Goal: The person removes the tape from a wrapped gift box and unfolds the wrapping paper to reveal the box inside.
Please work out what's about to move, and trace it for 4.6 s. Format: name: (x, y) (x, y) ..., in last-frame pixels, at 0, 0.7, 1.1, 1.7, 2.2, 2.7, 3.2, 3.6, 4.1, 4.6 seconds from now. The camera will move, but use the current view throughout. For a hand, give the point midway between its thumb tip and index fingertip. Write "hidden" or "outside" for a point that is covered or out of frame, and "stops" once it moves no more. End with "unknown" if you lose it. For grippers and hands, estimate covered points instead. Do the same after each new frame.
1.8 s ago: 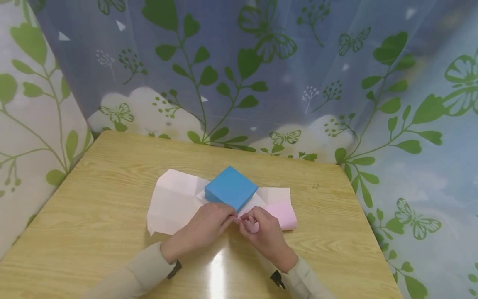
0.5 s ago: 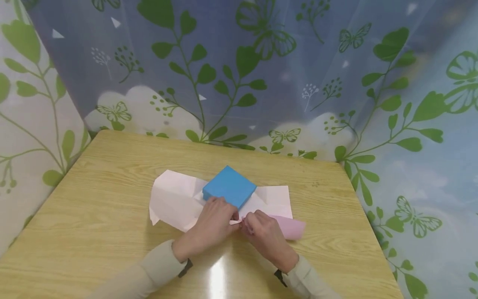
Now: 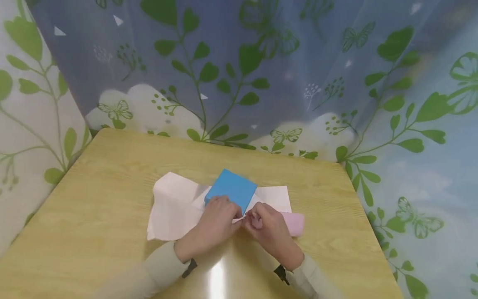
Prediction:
pink wrapping paper: (220, 210) (218, 211) (218, 211) (216, 211) (222, 210) (220, 212) (220, 213) (226, 219) (228, 222) (227, 224)
left hand: (240, 219) (239, 215) (239, 213) (234, 215) (240, 210) (237, 214) (232, 214) (234, 221) (229, 222) (228, 223)
right hand: (253, 217) (247, 218) (248, 216) (255, 207) (253, 214) (247, 216) (244, 222) (247, 220) (246, 229) (240, 225)

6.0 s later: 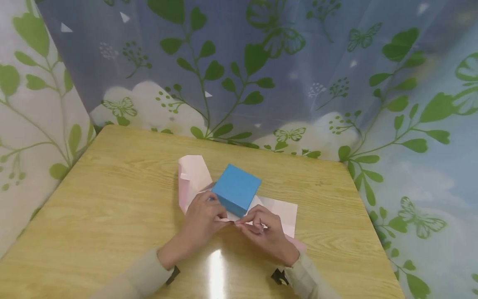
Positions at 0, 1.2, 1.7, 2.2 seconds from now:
pink wrapping paper: (230, 218) (221, 224) (221, 230) hidden
left hand: (229, 218) (215, 249) (186, 219) unknown
right hand: (251, 224) (268, 236) (268, 229) unknown

